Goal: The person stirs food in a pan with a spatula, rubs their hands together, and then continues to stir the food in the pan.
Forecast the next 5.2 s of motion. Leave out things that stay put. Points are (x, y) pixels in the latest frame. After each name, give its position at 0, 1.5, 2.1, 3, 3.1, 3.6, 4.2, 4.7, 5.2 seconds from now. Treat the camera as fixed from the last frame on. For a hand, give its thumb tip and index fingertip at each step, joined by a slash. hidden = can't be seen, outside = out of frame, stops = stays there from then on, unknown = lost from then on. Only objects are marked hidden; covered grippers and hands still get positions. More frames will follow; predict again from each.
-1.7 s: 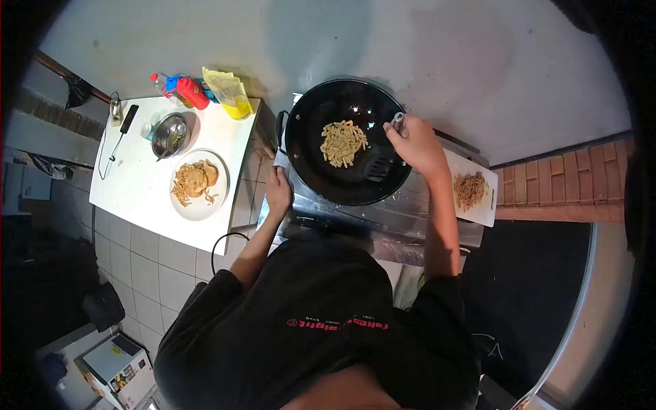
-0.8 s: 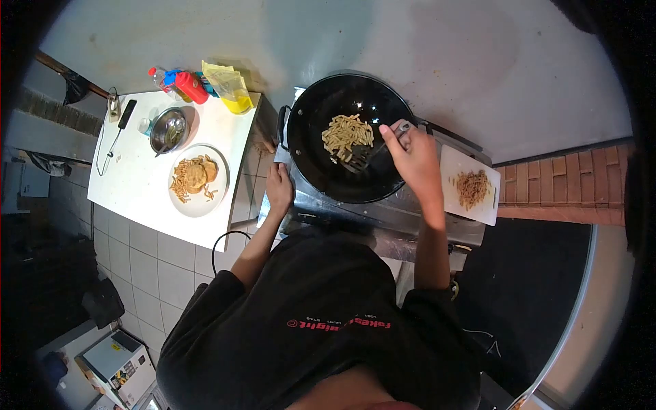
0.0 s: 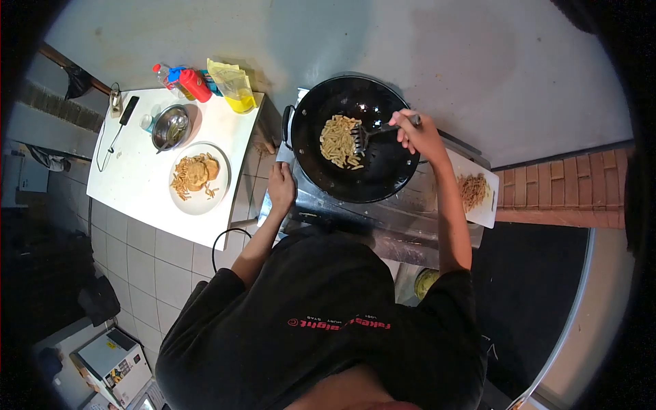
slotted metal spatula with grey handle: (377, 131) (367, 126) (391, 120) (369, 166) (370, 176) (359, 183) (406, 153) (387, 141) (367, 151)
right hand: (393, 117)/(392, 129) (395, 114)/(387, 122) (404, 121)/(405, 119) (375, 198)/(377, 189) (374, 216)/(374, 205) (365, 226)/(365, 213) (418, 134)/(422, 144) (406, 122)/(401, 136) (375, 172)/(373, 175)

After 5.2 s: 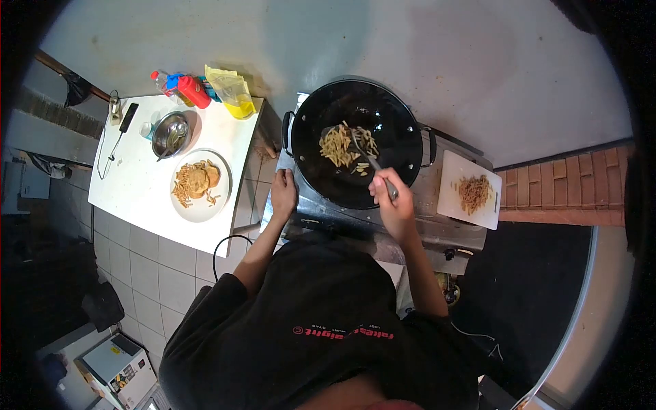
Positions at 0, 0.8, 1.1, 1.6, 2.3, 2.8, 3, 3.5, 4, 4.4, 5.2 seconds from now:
slotted metal spatula with grey handle: (368, 158) (407, 131) (389, 122) (367, 142) (410, 134) (375, 145) (368, 149) (376, 181) (396, 135) (397, 140) (370, 167)
right hand: (376, 178)/(374, 182) (421, 125)/(423, 131) (407, 104)/(409, 113) (387, 133)/(384, 133) (419, 110)/(432, 120) (394, 127)/(386, 137) (397, 143)/(386, 147) (381, 216)/(378, 203) (408, 156)/(409, 146) (409, 152)/(411, 148) (380, 193)/(376, 190)

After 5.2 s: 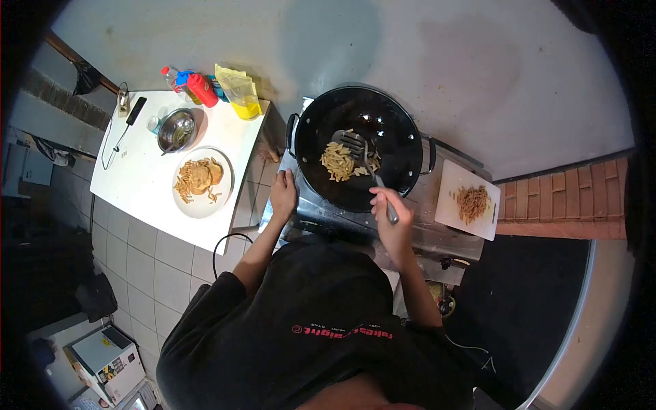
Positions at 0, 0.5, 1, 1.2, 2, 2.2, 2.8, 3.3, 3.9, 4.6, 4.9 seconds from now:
slotted metal spatula with grey handle: (370, 170) (359, 205) (385, 174) (379, 178) (368, 178) (370, 174) (381, 168) (376, 172) (374, 172) stops
right hand: (379, 196)/(375, 192) (363, 246)/(360, 235) (392, 207)/(390, 200) (401, 184)/(391, 187) (375, 188)/(377, 194) (376, 186)/(379, 191) (385, 191)/(384, 188) (388, 183)/(382, 184) (381, 179)/(381, 179) (372, 183)/(373, 180) (373, 183)/(377, 178)

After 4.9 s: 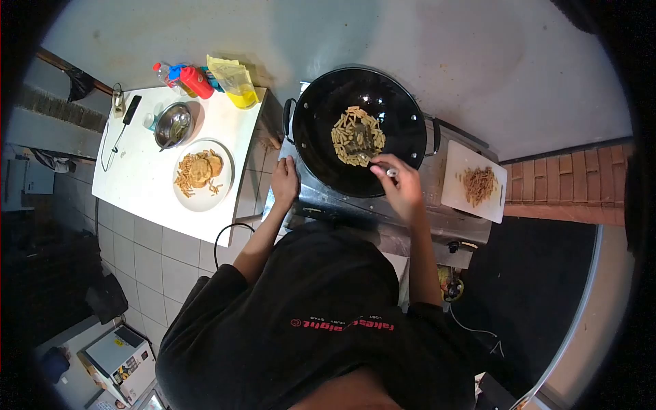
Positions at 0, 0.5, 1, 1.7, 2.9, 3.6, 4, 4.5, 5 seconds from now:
slotted metal spatula with grey handle: (372, 155) (382, 144) (371, 143) (390, 146) (414, 135) (410, 103) (402, 101) (389, 75) (393, 83)
right hand: (376, 168)/(379, 162) (390, 139)/(397, 143) (386, 153)/(385, 150) (428, 141)/(413, 142) (448, 124)/(441, 132) (428, 76)/(425, 89) (417, 68)/(417, 81) (401, 44)/(397, 59) (410, 60)/(406, 74)

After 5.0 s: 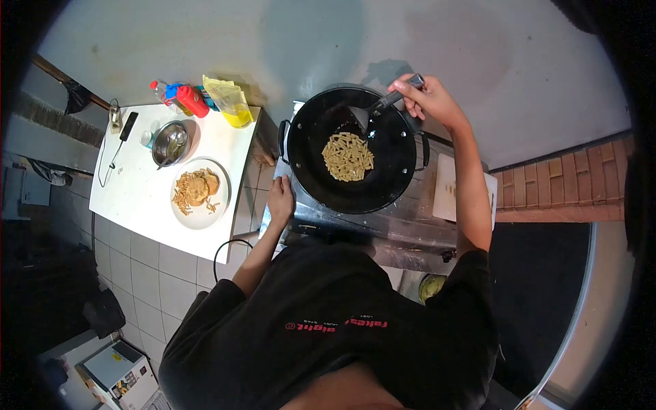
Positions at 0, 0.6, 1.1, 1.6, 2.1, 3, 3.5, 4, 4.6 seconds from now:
slotted metal spatula with grey handle: (381, 105) (368, 131) (368, 114) (372, 122) (377, 112) (393, 132) (371, 153) (360, 178) (345, 212)
right hand: (397, 82)/(394, 94) (381, 121)/(378, 123) (369, 106)/(380, 107) (376, 97)/(379, 101) (380, 100)/(380, 100) (390, 116)/(397, 117) (391, 126)/(388, 138) (367, 199)/(361, 195) (348, 254)/(340, 239)

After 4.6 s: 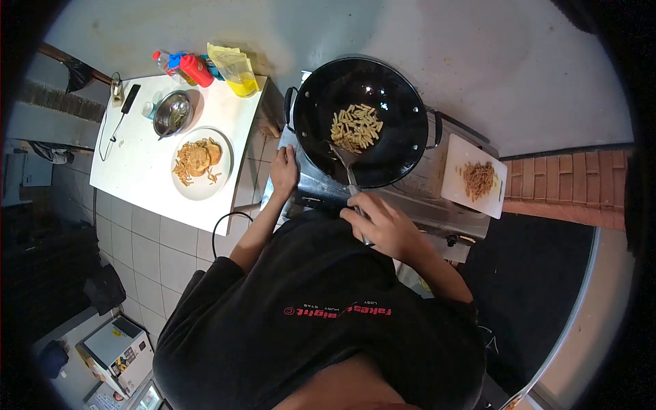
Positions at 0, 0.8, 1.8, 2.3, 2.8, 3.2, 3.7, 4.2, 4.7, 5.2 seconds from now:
slotted metal spatula with grey handle: (353, 184) (411, 117) (381, 151) (392, 136) (396, 134) (404, 110) (372, 113) (363, 164) (411, 108) (379, 125)
right hand: (354, 230)/(346, 213) (423, 99)/(420, 106) (387, 190)/(380, 181) (396, 176)/(392, 171) (399, 173)/(393, 168) (412, 128)/(409, 129) (393, 100)/(394, 108) (367, 208)/(357, 199) (418, 95)/(416, 99) (400, 115)/(399, 121)

